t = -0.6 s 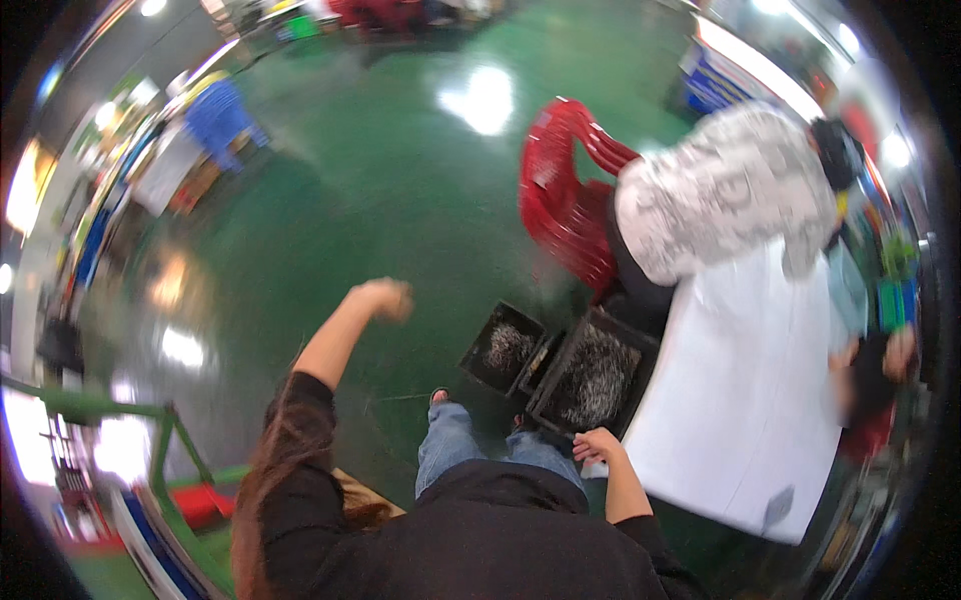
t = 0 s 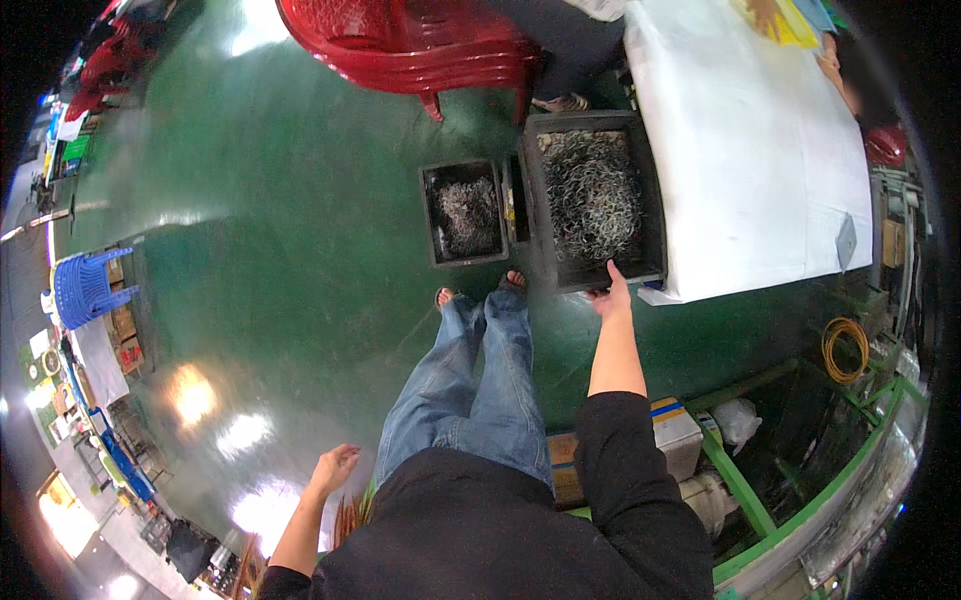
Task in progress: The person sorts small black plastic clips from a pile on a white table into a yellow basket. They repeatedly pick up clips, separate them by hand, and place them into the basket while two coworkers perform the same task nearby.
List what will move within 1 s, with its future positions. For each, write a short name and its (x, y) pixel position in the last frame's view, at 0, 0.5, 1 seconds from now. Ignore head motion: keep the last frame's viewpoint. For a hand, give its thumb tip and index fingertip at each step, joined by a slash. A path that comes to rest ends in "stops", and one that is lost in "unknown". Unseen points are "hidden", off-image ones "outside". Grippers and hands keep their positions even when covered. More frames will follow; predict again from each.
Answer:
large black plastic bin of small parts: (593, 199) (588, 220) (470, 334)
left hand: (357, 457)/(358, 448) (384, 448)/(386, 442) (338, 370)/(349, 362)
right hand: (609, 261)/(602, 269) (600, 303)/(605, 301) (557, 370)/(556, 353)

